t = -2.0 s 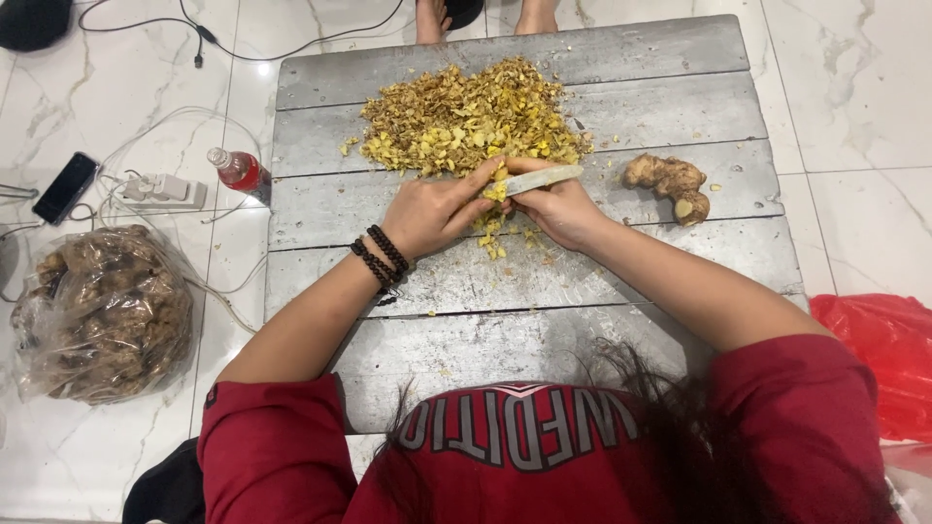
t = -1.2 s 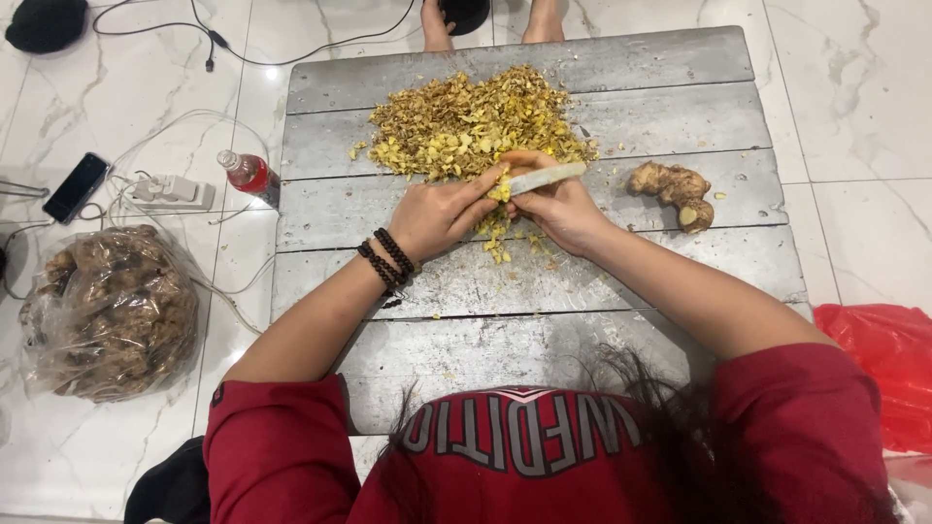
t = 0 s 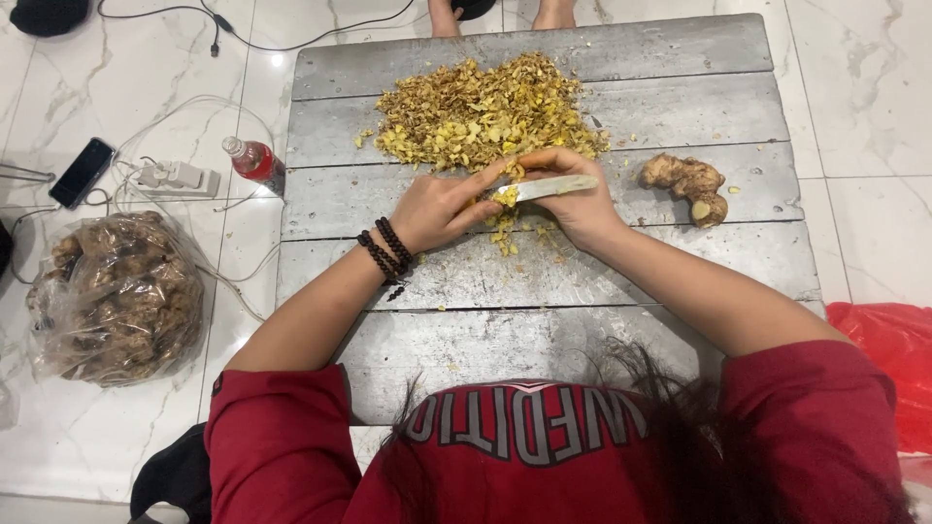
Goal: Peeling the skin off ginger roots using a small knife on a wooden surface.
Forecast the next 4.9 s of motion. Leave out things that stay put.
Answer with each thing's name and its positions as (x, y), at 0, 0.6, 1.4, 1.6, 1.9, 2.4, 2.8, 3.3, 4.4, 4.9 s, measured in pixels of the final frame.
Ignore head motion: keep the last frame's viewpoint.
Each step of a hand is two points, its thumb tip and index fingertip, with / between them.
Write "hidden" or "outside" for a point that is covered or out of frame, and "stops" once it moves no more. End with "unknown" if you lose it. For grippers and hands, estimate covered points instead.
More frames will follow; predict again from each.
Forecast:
right hand: (509, 198)/(519, 162) (511, 192)/(516, 166) (514, 190)/(517, 158) (512, 187)/(517, 156) (518, 185)/(523, 157) (525, 190)/(523, 159) (523, 192)/(521, 159) (530, 170)/(519, 165) (525, 184)/(516, 167) (524, 195)/(522, 173)

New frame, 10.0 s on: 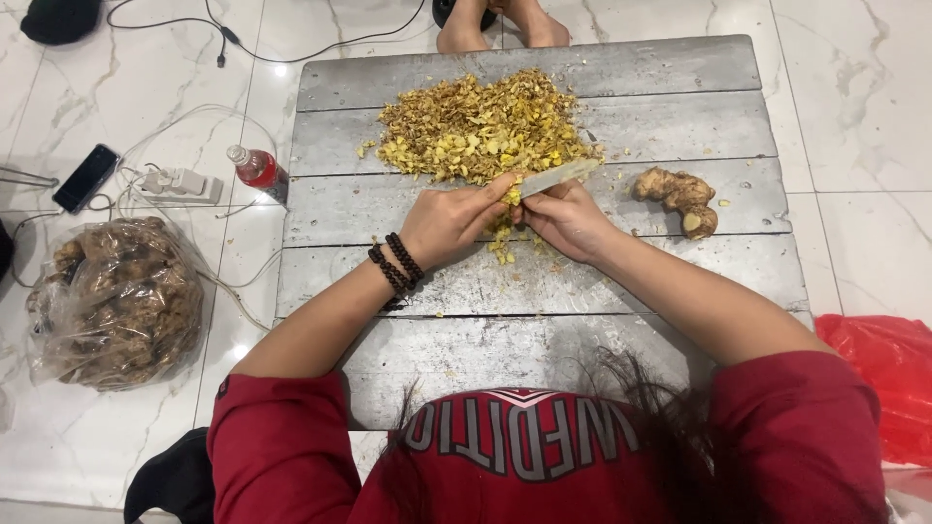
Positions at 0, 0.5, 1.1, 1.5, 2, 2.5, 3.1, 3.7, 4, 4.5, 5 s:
small knife: (548, 179) (549, 192) (551, 196) (549, 198) (550, 200) (551, 199) (545, 184) (546, 190) (546, 192) (546, 192) (545, 183)

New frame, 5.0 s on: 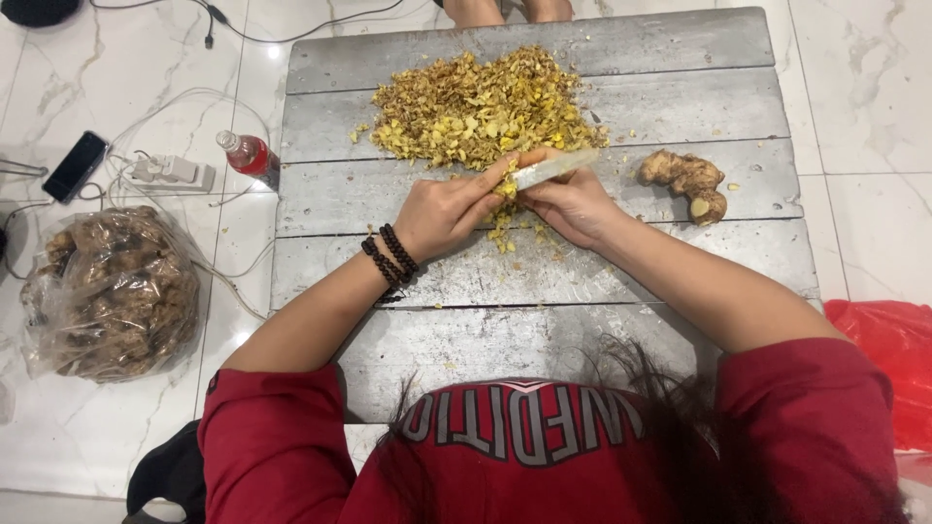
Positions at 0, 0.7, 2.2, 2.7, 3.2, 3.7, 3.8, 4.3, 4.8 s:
right hand: (519, 190)/(523, 160) (521, 184)/(524, 156) (526, 180)/(521, 153) (526, 180)/(527, 157) (526, 178)/(530, 159) stops

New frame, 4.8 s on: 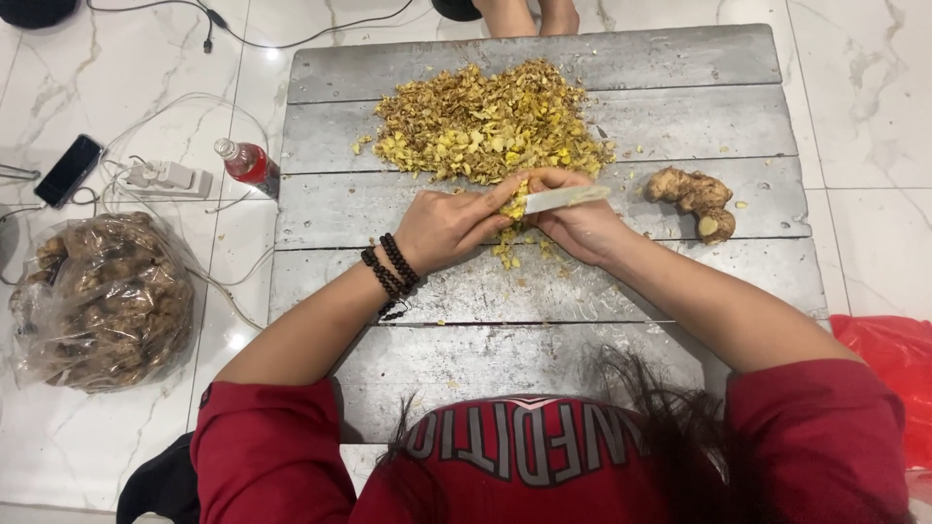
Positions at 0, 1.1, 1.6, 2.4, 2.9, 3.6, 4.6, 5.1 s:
right hand: (533, 186)/(521, 179) (528, 189)/(509, 180) (522, 196)/(511, 183) (520, 200)/(512, 175) (519, 201)/(510, 174) (518, 209)/(510, 183) (524, 189)/(514, 184) (527, 201)/(512, 182)

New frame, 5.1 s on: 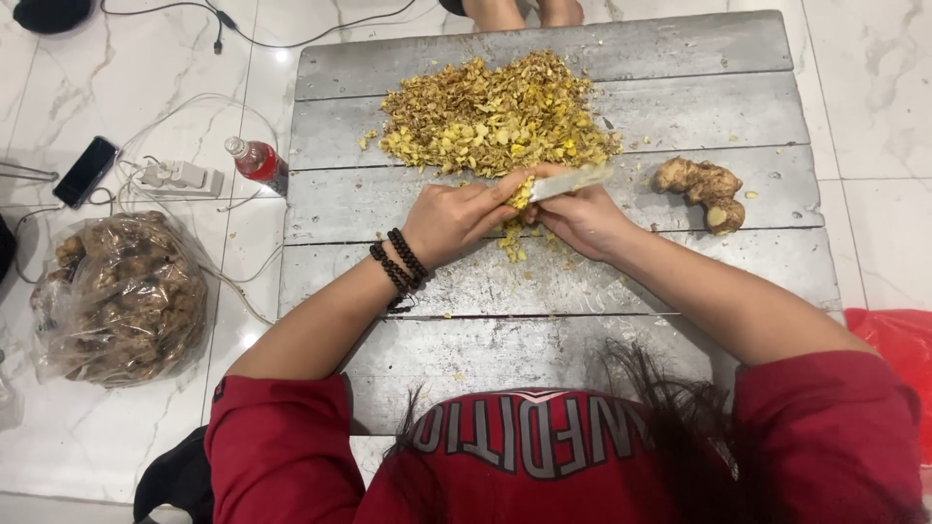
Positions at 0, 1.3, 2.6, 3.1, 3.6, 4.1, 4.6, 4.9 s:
small knife: (561, 183) (550, 162) (563, 190) (559, 184) (561, 203) (560, 204) (558, 186) (560, 195)

